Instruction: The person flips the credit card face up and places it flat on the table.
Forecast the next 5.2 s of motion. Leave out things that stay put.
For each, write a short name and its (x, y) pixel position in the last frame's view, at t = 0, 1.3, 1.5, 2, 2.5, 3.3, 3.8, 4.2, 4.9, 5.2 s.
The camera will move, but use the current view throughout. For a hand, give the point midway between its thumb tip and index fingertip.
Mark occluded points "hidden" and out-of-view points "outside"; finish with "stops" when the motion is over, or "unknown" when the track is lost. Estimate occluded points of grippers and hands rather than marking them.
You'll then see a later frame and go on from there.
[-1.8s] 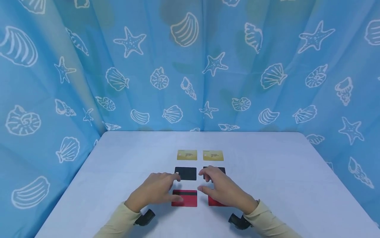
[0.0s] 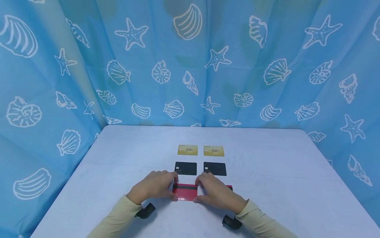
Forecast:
red and white credit card: (185, 192) (185, 189) (186, 188) (187, 187) (187, 187) (187, 186) (187, 187) (188, 187) (192, 188) (194, 188)
left hand: (181, 189) (184, 185) (186, 183) (192, 183) (195, 185) (196, 185) (195, 185) (196, 184) stops

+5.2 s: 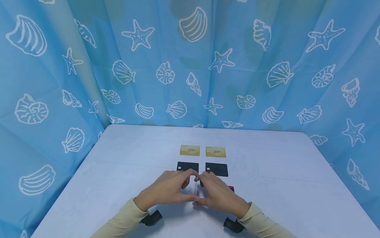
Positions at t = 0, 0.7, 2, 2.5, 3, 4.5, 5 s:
red and white credit card: (196, 188) (197, 186) (190, 183) (189, 183) (189, 186) (187, 191) (187, 191)
left hand: (201, 184) (199, 180) (187, 179) (184, 180) (183, 183) (182, 188) (183, 187)

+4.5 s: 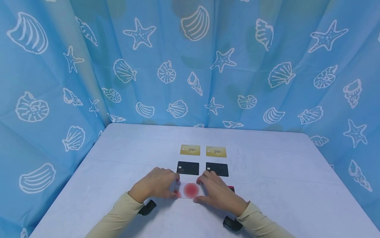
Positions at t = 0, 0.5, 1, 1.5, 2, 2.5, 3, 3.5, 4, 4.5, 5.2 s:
left hand: (182, 187) (183, 186) (191, 174) (206, 169) (217, 178) (217, 186) (216, 191) (215, 191) (214, 190) (214, 189) (219, 185)
right hand: (198, 190) (198, 188) (204, 174) (221, 168) (230, 176) (229, 189) (232, 192) (231, 193) (232, 192) (233, 191) (233, 187)

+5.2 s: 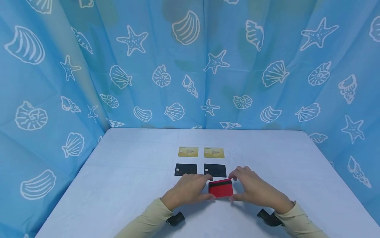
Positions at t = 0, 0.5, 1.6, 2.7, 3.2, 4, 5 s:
left hand: (216, 186) (221, 185) (226, 187) (226, 185) (226, 185) (223, 179) (217, 178)
right hand: (230, 188) (228, 186) (222, 187) (219, 191) (219, 193) (222, 188) (228, 185)

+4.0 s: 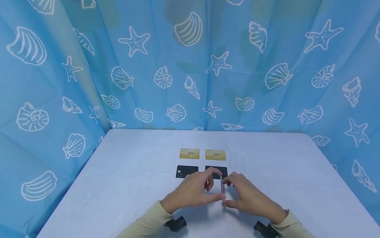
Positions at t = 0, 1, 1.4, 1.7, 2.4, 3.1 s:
red and white credit card: (223, 188) (224, 186) (224, 186) (222, 188) (220, 192) (220, 195)
left hand: (224, 182) (219, 180) (218, 182) (216, 184) (213, 189) (212, 193)

